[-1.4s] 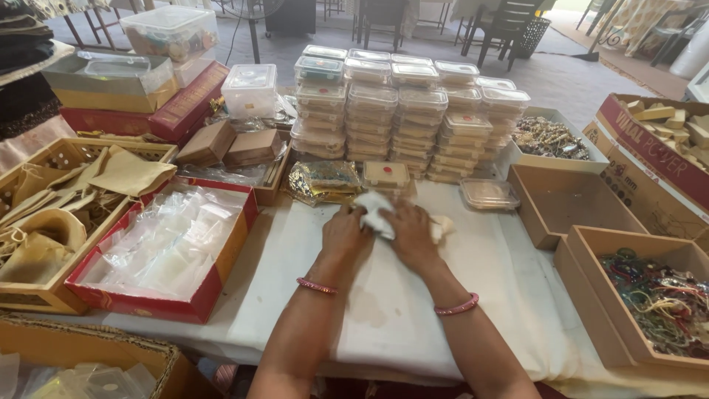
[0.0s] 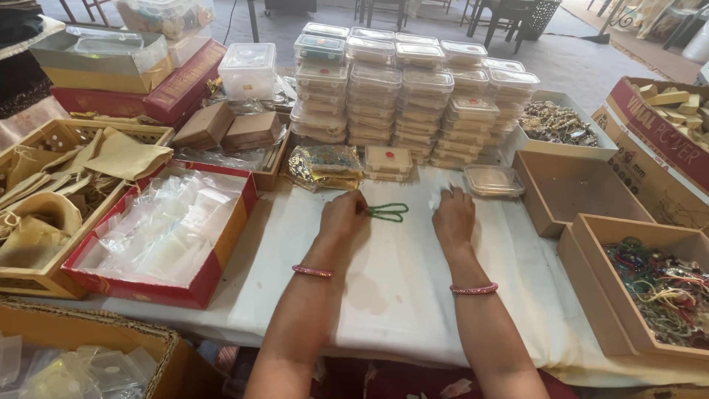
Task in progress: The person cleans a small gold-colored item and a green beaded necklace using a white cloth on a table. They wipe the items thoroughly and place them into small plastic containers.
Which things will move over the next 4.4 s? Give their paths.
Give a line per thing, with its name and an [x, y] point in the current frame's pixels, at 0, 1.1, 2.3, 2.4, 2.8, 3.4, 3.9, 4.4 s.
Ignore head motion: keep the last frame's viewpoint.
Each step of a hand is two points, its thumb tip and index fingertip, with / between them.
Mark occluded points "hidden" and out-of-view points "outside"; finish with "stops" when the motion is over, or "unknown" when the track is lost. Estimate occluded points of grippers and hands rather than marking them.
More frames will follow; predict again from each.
white cloth: [443, 197] [442, 213] stops
green beaded necklace: [384, 212] [364, 216] [377, 216] stops
left hand: [363, 212]/[363, 209] [356, 213]/[356, 210] [367, 207]/[368, 204] [371, 207]/[374, 203] [375, 209]/[374, 190] [376, 208]/[374, 187] [378, 208]/[377, 189] [377, 207]/[379, 179]
right hand: [436, 207]/[440, 194] [363, 233]/[364, 224] [378, 214]/[380, 210] [383, 211]/[385, 204] [386, 211]/[383, 205] [384, 209]/[384, 205] [386, 211]/[384, 203] [387, 207]/[389, 205]

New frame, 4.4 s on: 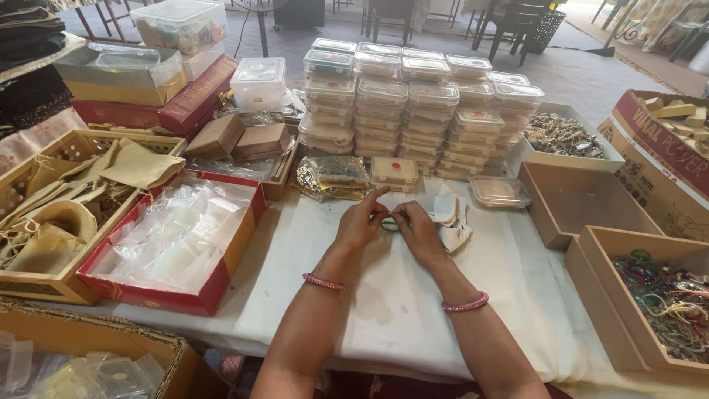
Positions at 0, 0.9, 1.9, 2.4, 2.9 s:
left hand: [385, 216]/[387, 188] [385, 208]/[386, 210] stops

